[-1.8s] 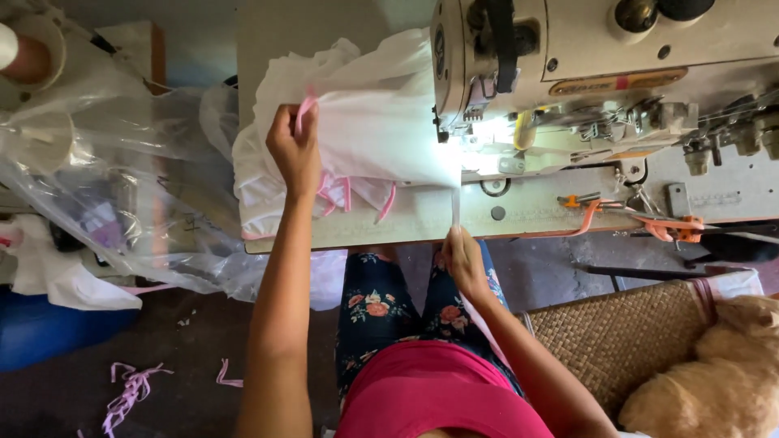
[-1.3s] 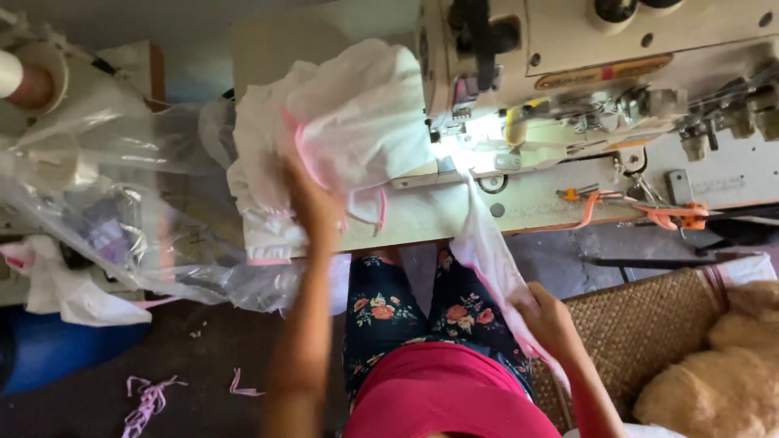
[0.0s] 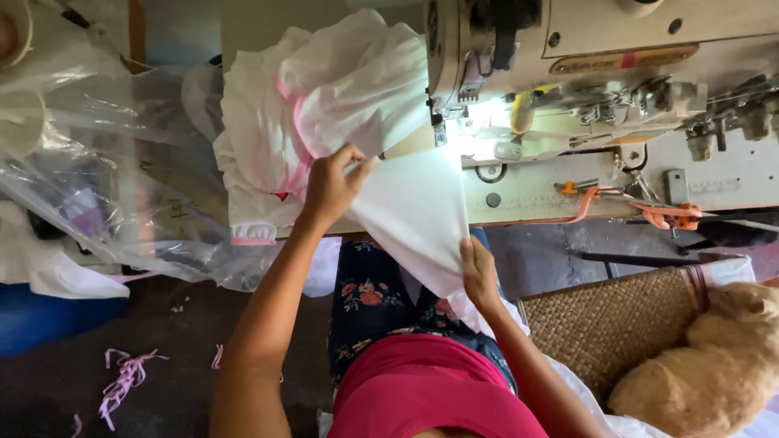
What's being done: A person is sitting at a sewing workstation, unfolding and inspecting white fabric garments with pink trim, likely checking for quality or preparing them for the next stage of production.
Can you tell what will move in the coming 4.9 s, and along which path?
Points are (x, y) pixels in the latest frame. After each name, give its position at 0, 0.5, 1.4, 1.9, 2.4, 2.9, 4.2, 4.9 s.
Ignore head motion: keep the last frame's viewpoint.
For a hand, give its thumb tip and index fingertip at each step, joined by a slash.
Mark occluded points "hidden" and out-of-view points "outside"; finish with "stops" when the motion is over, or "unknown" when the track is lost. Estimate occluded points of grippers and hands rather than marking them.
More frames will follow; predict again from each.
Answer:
white garment with pink trim: (420, 219) (406, 179) (394, 187) (386, 187) (377, 155) (381, 160) (354, 125) (368, 89)
white garment with pink trim: hidden hidden hidden hidden hidden hidden (490, 252) (451, 262)
left hand: (377, 164)/(365, 165) (364, 102)/(347, 105) (340, 206)/(317, 194) (317, 116)/(310, 117) (297, 66)/(302, 75) (337, 217)/(328, 214) (291, 110)/(250, 95) (429, 202)/(424, 190)
right hand: (467, 241)/(457, 257) (453, 210)/(445, 227) (458, 178)/(442, 186) (458, 231)/(444, 244) (455, 188)/(453, 211) (457, 188)/(444, 191) (507, 272)/(507, 265) (453, 219)/(464, 209)

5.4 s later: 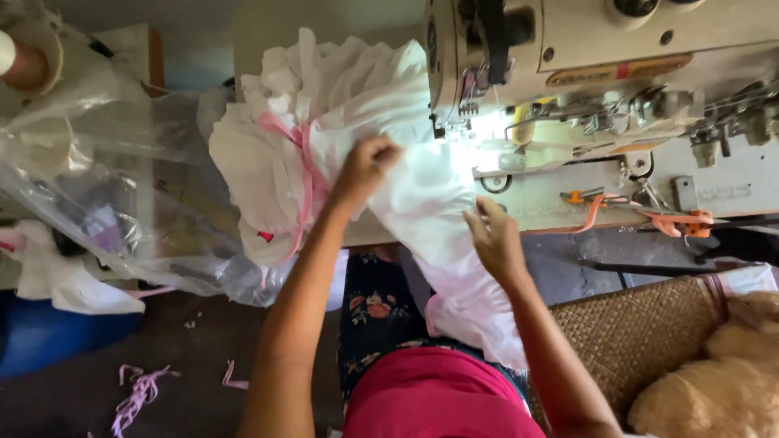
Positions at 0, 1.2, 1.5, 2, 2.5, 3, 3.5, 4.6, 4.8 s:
white garment with pink trim: (444, 243) (427, 222) (411, 205) (402, 185) (403, 182) (397, 186) (389, 161) (385, 137) (380, 127)
white garment with pink trim: hidden hidden hidden hidden hidden hidden hidden (537, 316) (516, 289)
left hand: (398, 153)/(399, 157) (388, 141)/(375, 142) (387, 123)/(372, 123) (384, 50)/(359, 55) (379, 223)/(364, 218) (335, 157)/(330, 162) (394, 183)/(327, 156) (329, 127)/(326, 136) (329, 120)/(325, 129)
right hand: (466, 214)/(468, 206) (466, 224)/(459, 237) (457, 209)/(451, 224) (456, 216)/(453, 237) (460, 185)/(450, 198) (462, 223)/(452, 241) (455, 172)/(441, 181) (465, 219)/(457, 228) (486, 253)/(496, 246)

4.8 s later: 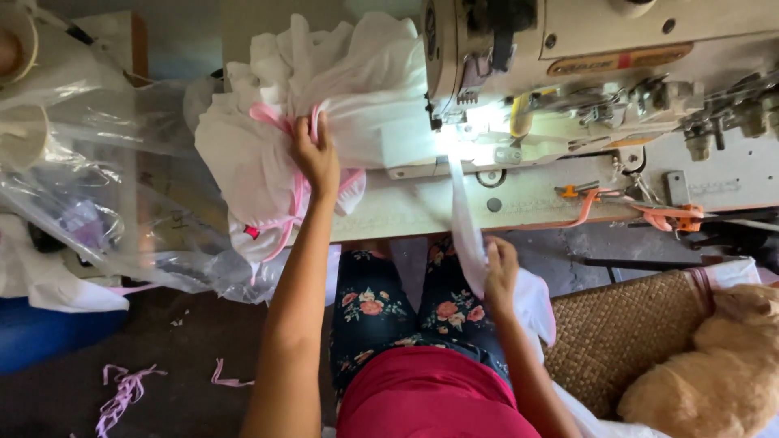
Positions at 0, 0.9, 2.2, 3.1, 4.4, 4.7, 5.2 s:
white garment with pink trim: (375, 122) (364, 106) (364, 106) (364, 106) hidden hidden hidden
white garment with pink trim: (511, 286) (587, 258) (433, 245) (411, 199) (405, 183) (400, 175) (398, 170)
left hand: (322, 114)/(319, 123) (358, 178)/(363, 180) (404, 173)/(392, 169) (389, 89)/(375, 92) (358, 143)/(354, 156) (346, 109)/(344, 118) (353, 217)/(348, 222)
right hand: (481, 250)/(491, 243) (636, 330)/(620, 296) (467, 246)/(456, 250) (456, 204)/(454, 226) (461, 219)/(450, 237) (457, 200)/(449, 213) (461, 199)/(451, 209)

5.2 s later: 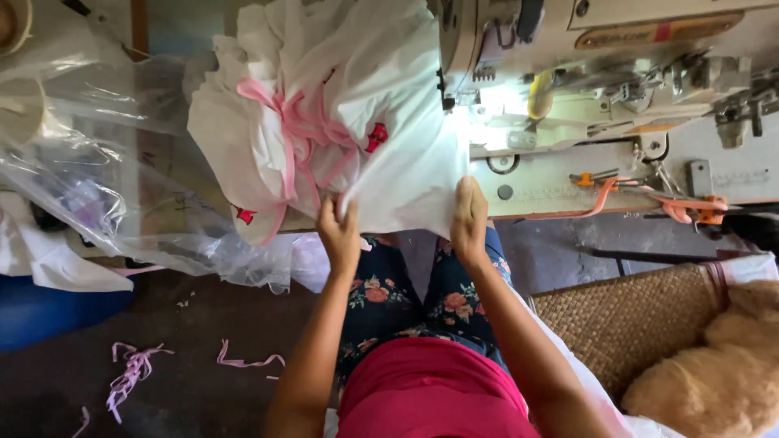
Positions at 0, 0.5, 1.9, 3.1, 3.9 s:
white garment with pink trim: (399, 152) (396, 140) (378, 100) stops
white garment with pink trim: hidden (535, 339) (458, 267) (439, 237) (419, 189)
left hand: (353, 201)/(348, 206) (333, 134)/(330, 144) (399, 191)/(408, 191) (417, 159)/(404, 159) (403, 66)/(386, 77)
right hand: (464, 185)/(453, 194) (468, 230)/(455, 257) (417, 372)/(409, 377) (475, 246)/(463, 253) (466, 191)/(466, 215)

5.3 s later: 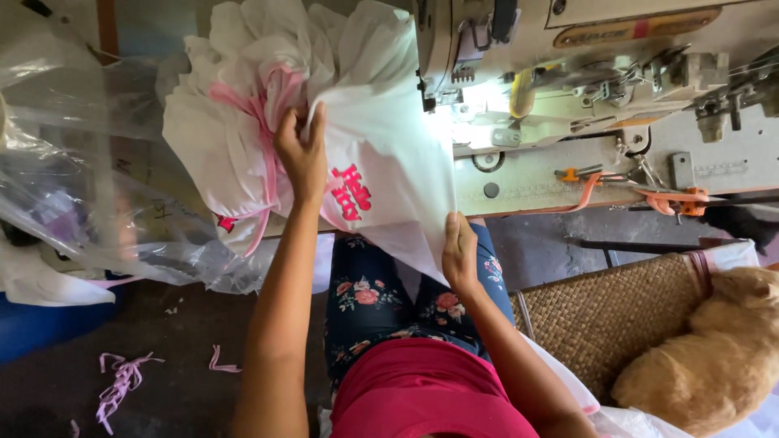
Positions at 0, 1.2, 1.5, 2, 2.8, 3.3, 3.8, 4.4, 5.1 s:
white garment with pink trim: (389, 170) (372, 146) (365, 130) (356, 100) (344, 82) (344, 82) (344, 82) hidden hidden
white garment with pink trim: hidden (497, 305) (497, 305) (470, 246) (407, 258) (412, 260) (410, 222) (396, 196) (391, 184)
left hand: (319, 108)/(314, 121) (315, 165)/(310, 179) (297, 120)/(292, 134) (322, 82)/(274, 58) (381, 149)/(375, 163) (398, 167)/(387, 163) (385, 117)/(369, 115) (372, 48)/(358, 53) (350, 220)/(339, 208)
right hand: (455, 216)/(440, 234) (453, 227)/(441, 255) (451, 202)/(436, 215) (497, 267)/(500, 272) (451, 190)/(453, 186) (460, 254)/(448, 263) (455, 219)/(449, 233) (446, 179)/(449, 202) (453, 174)/(441, 181)

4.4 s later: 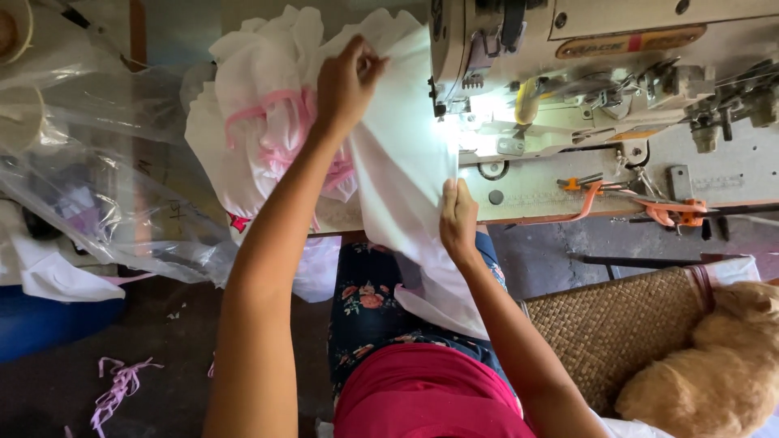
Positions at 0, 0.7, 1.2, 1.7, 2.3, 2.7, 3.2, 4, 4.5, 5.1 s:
white garment with pink trim: (408, 189) (400, 184) (382, 185) (376, 161) (381, 171) (371, 151) (374, 121) (362, 103) stops
white garment with pink trim: hidden hidden hidden hidden hidden (504, 319) (465, 247) (531, 243) (430, 223) (436, 258)
left hand: (386, 59)/(373, 63) (358, 222)/(349, 210) (342, 147)/(331, 146) (346, 149)/(296, 125) (330, 191)/(324, 198) (319, 130)/(309, 144) (312, 75)/(304, 91) (379, 170)/(381, 183) (403, 221)/(410, 195) (402, 185)/(393, 208)
right hand: (452, 182)/(454, 205) (458, 180)/(447, 187) (463, 213)/(449, 224) (463, 168)/(448, 178) (463, 222)/(448, 240) (451, 234)/(448, 264) (468, 188)/(451, 201) (580, 245)/(576, 242) (470, 213)/(480, 201) (482, 287)/(479, 292)

